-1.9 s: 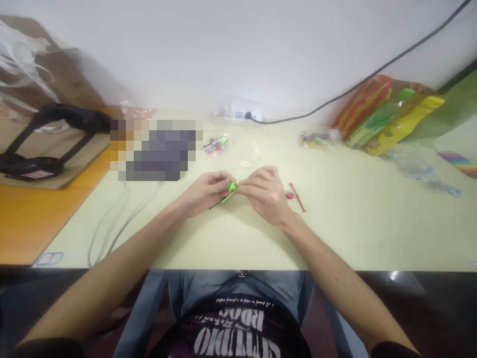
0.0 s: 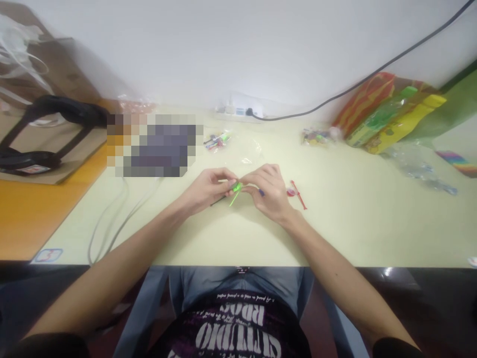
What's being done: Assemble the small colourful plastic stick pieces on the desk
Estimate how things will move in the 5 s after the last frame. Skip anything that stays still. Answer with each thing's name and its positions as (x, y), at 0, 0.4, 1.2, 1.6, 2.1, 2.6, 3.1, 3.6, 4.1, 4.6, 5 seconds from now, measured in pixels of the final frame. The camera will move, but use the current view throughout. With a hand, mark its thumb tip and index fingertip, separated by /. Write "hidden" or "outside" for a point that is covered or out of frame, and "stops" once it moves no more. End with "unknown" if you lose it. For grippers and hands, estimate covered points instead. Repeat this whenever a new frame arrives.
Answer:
blue round plastic piece: hidden hidden (259, 195) (259, 195) (259, 195) (261, 194) (250, 193) (250, 179) (246, 185) stops
left hand: (239, 184)/(236, 184) (241, 182)/(239, 183) (231, 184)/(234, 177) (232, 200)/(232, 193) (235, 203)/(242, 179) (241, 200)/(246, 192) (245, 198)/(253, 184) (252, 185)/(252, 179) (251, 192)/(248, 184) (250, 188)/(246, 180) (250, 188)/(246, 180)
right hand: (243, 185)/(239, 186) (244, 185)/(236, 183) (251, 180)/(243, 185) (242, 186)/(236, 192) (261, 177)/(257, 178) (259, 201)/(257, 194) (249, 197)/(253, 186) (258, 186)/(262, 187) (262, 192)/(260, 194) (258, 193)/(256, 196) (258, 194)/(255, 195)

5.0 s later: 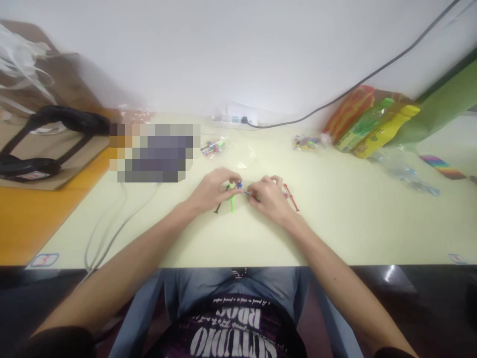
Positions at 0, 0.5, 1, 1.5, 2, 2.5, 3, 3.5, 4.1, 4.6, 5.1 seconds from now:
blue plastic stick: (250, 195) (268, 175) (259, 164) (253, 177) (249, 180) (245, 182) (245, 183) (247, 182) (245, 183) (240, 198) (240, 199)
blue round plastic piece: (239, 185) (241, 182) (239, 182) (238, 177) (240, 182) (242, 181) (243, 183) (244, 184) (243, 180) (240, 194) (238, 196)
left hand: (244, 191)/(240, 184) (243, 187)/(241, 180) (244, 189)/(238, 181) (241, 184)/(238, 175) (241, 188)/(238, 178) (241, 188)/(240, 178) (242, 189)/(241, 181) (244, 190)/(243, 180) (245, 187)/(245, 179) (239, 199)/(247, 196) (245, 201)/(251, 189)
right hand: (253, 197)/(250, 198) (265, 172)/(263, 168) (258, 161)/(259, 164) (251, 174)/(252, 175) (246, 182)/(247, 179) (244, 184)/(245, 182) (243, 185)/(247, 184) (243, 185)/(248, 187) (252, 174)/(253, 189) (261, 198)/(265, 192) (258, 203)/(258, 199)

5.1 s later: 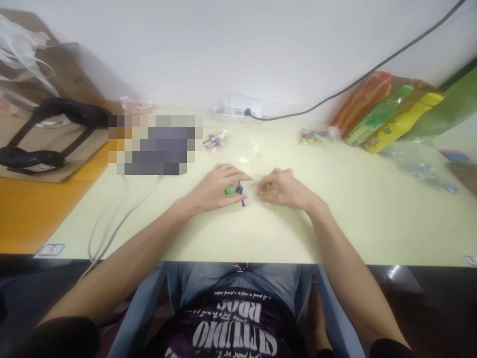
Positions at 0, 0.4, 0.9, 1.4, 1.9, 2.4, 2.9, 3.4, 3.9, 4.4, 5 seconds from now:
yellow plastic stick: (272, 197) (272, 197) (272, 197) (260, 189) (255, 192) (246, 182) (251, 181) (252, 183) (250, 185) (254, 180) (258, 180)
yellow round plastic piece: (268, 190) (260, 189) (250, 187) (248, 186) (247, 182) (247, 182) (246, 178) (246, 180) (244, 179) (244, 178) (243, 175)
left hand: (246, 196)/(252, 184) (250, 198)/(255, 193) (249, 193)/(247, 186) (248, 193)/(244, 185) (248, 189)/(248, 180) (247, 187)/(249, 179) (247, 185)/(246, 176) (246, 186)/(247, 177) (245, 184)/(245, 176) (245, 184)/(244, 175) (244, 182)/(243, 172)
right hand: (260, 198)/(260, 194) (250, 199)/(255, 187) (267, 200)/(264, 196) (267, 191)/(264, 193) (258, 188)/(254, 189) (250, 180)/(254, 166) (249, 181)/(251, 178) (248, 185)/(251, 182) (246, 189)/(252, 187) (247, 184)/(253, 183) (256, 173)/(255, 170)

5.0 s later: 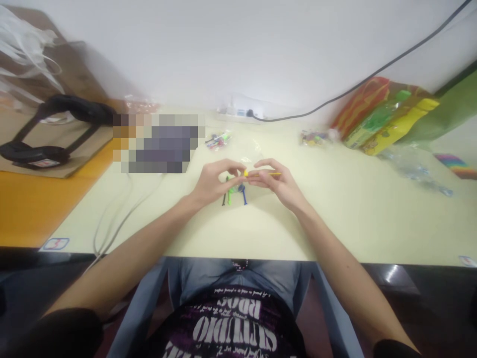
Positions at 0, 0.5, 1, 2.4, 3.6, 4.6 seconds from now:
yellow plastic stick: (266, 174) (264, 173) (261, 176) (255, 180) (252, 186) (250, 188)
yellow round plastic piece: (246, 173) (248, 177) (248, 174) (251, 179) (251, 182) (251, 183)
left hand: (247, 180)/(246, 171) (249, 183)/(248, 174) (248, 183)/(249, 172) (250, 187)/(251, 177) (251, 188)/(252, 179) (249, 187)/(254, 183)
right hand: (259, 171)/(258, 169) (255, 175)/(263, 177) (257, 178)/(263, 179) (253, 182)/(255, 181) (251, 183)/(256, 183) (275, 172)/(278, 172)

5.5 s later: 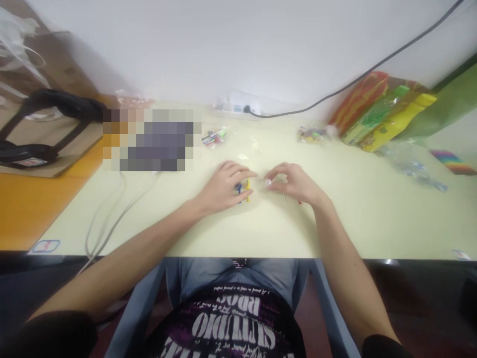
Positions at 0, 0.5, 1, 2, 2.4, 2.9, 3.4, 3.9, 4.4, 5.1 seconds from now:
white plastic stick: hidden hidden (283, 190) (261, 186) (257, 186) (249, 190) (250, 186) (249, 192) (262, 179) (253, 192)
white round plastic piece: (268, 182) (260, 183) (251, 184) (248, 179) (248, 177) (250, 182) (250, 180) (250, 185) (261, 171) (253, 185)
left hand: (251, 192)/(258, 180) (254, 196)/(261, 189) (251, 191)/(253, 184) (250, 185)/(252, 177) (247, 183)/(249, 174) (249, 187)/(251, 180) (249, 184)/(250, 178) (251, 188)/(252, 183) (262, 179)/(264, 172) (251, 189)/(257, 189)
right hand: (266, 187)/(267, 183) (253, 194)/(256, 180) (278, 178)/(282, 180) (260, 175)/(255, 171) (255, 186)/(254, 181) (250, 187)/(251, 187) (252, 183)/(253, 183) (250, 184)/(252, 185) (290, 156)/(294, 162) (279, 190)/(289, 190)

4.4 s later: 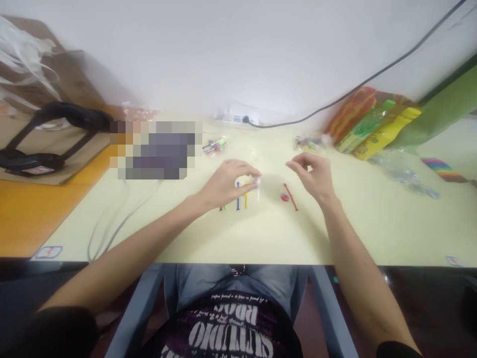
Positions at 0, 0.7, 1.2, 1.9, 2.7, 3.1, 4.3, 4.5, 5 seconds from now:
white plastic stick: (259, 189) (251, 201) (254, 205) stops
white round plastic piece: (258, 181) (252, 193) stops
red plastic stick: (291, 197) (291, 197) (291, 197) (291, 197) (291, 197) (279, 184) (265, 190) stops
red round plastic piece: (285, 198) (285, 198) (284, 195) (262, 199) (260, 191) (261, 190) stops
left hand: (260, 188)/(262, 181) (249, 196)/(255, 197) (250, 197)/(253, 195) (265, 202)/(268, 198) (260, 194)/(267, 192) (261, 196)/(266, 191) (263, 199)/(267, 192) (264, 200)/(267, 192) (261, 194)/(265, 189)
right hand: (286, 166)/(290, 172) (277, 198)/(286, 198) (276, 202)/(284, 200) (267, 198)/(270, 198) (289, 198)/(295, 203) (277, 186)/(280, 191) (266, 195)/(265, 193) stops

